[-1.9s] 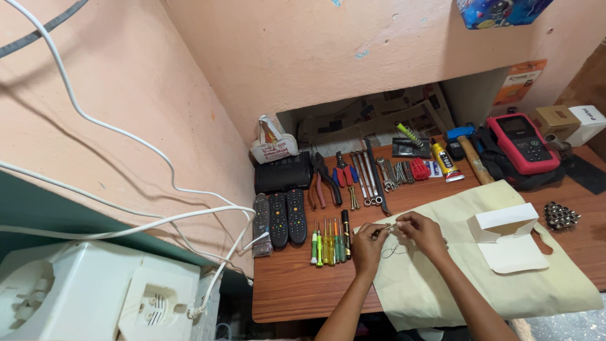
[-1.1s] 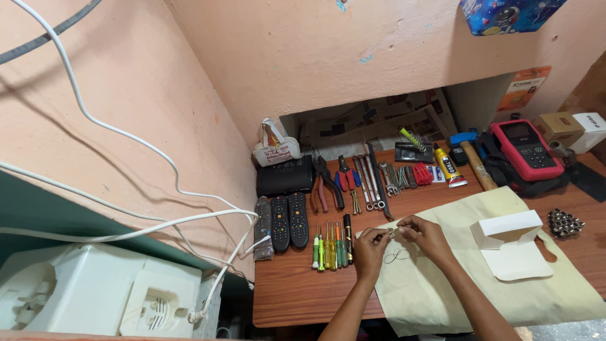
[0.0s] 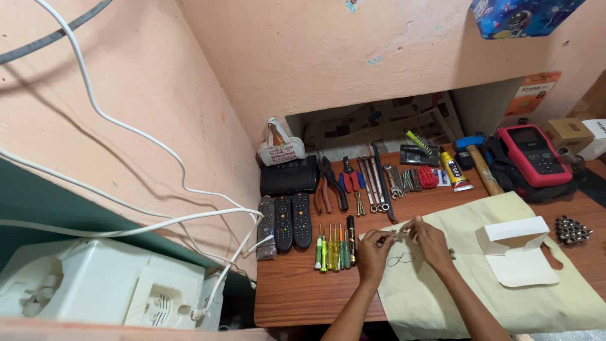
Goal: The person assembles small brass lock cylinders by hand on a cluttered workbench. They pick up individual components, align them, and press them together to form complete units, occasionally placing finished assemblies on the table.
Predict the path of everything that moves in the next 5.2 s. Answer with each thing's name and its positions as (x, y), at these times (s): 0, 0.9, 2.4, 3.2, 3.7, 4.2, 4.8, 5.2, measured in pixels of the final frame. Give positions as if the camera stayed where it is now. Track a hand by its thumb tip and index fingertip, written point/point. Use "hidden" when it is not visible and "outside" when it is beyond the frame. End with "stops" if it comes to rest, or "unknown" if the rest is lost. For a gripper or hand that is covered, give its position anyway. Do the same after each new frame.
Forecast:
right hand: (420, 217)/(408, 233) (424, 217)/(412, 233) (407, 231)/(398, 227) (405, 236)/(402, 228) (410, 219)/(407, 235) (417, 217)/(412, 240) (403, 229)/(407, 243) (407, 229)/(407, 242)

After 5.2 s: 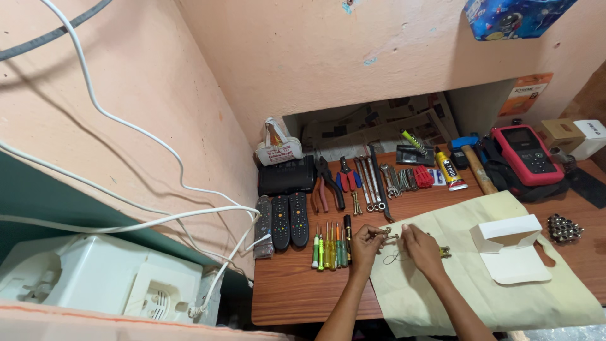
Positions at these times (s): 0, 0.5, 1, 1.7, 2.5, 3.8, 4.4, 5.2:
right hand: (403, 228)/(404, 242) (399, 231)/(404, 241) (400, 235)/(400, 235) (395, 233)/(397, 236) (396, 235)/(396, 239) (394, 241)/(393, 236) (395, 239)/(391, 236) (397, 239)/(398, 235)

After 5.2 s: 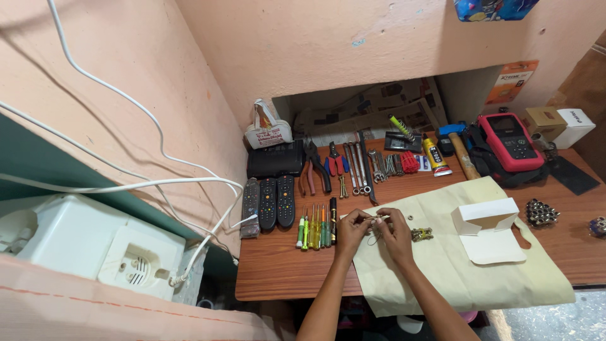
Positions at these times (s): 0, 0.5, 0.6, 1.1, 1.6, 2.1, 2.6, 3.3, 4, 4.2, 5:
right hand: (380, 219)/(382, 215) (394, 212)/(383, 214) (386, 217)/(380, 212) (379, 218)/(380, 214) (383, 217)/(384, 213) (379, 217)/(380, 213) (381, 217)/(382, 214) (384, 215)/(380, 214) (385, 218)/(380, 218) (384, 217)/(380, 218) (412, 222)/(410, 217)

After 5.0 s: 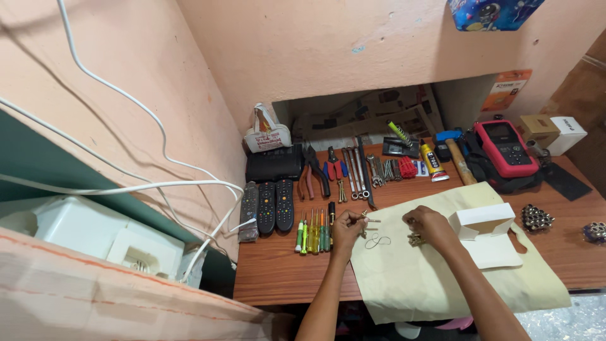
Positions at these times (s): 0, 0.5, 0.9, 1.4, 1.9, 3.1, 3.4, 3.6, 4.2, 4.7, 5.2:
small metal nut: (407, 221) (387, 223) (375, 222) (376, 221) hidden hidden hidden hidden hidden hidden hidden
right hand: (411, 225)/(408, 220) (388, 223)/(392, 222) (384, 222)/(378, 215) (382, 223)/(379, 216) (383, 221)/(382, 220) (381, 220)/(383, 222) (383, 217)/(380, 225) (387, 215)/(378, 230) (393, 215)/(379, 220) stops

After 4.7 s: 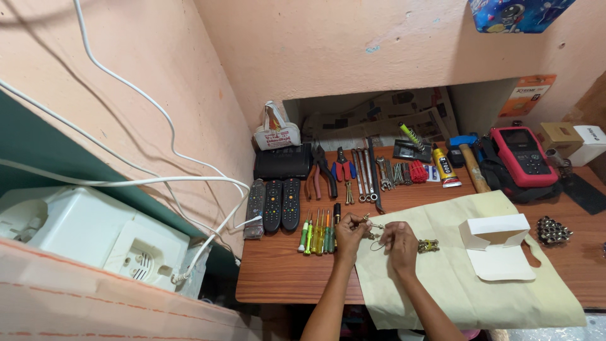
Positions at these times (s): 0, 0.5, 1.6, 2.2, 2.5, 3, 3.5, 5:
right hand: (402, 221)/(386, 226) (402, 223)/(387, 224) (385, 225)/(386, 223) (380, 227)/(384, 226) stops

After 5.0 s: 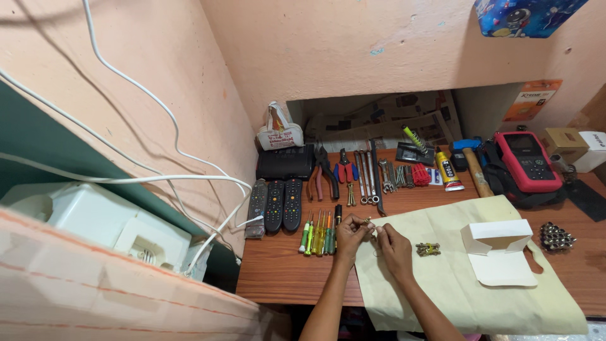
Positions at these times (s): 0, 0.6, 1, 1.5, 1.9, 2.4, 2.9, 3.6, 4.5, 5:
small brass bolt and plate assembly: (371, 228) (369, 226) (371, 228) (371, 230) (375, 233) (396, 231) (418, 230) (411, 248) (415, 235) (434, 252)
brass bolt assembly with yellow piece: (428, 249) (428, 249) (428, 249) (428, 249) (428, 249) (428, 249) (428, 249) (423, 250) (426, 230) (435, 225)
left hand: (370, 224)/(365, 224) (366, 221)/(361, 223) (369, 224)/(363, 224) (370, 227)/(368, 228) (374, 230)/(371, 231) (395, 230)/(396, 226) (420, 229)/(417, 222) (407, 244)/(405, 243) (415, 238)/(413, 222) (428, 243)/(425, 232)
right hand: (379, 227)/(381, 237) (373, 235)/(379, 231) (380, 230)/(381, 231) (382, 231)/(379, 232) (382, 232)/(379, 227) (400, 232)/(395, 220) (428, 227)/(421, 220) (432, 255)/(427, 243) (435, 240)/(433, 225) (450, 237)/(449, 221)

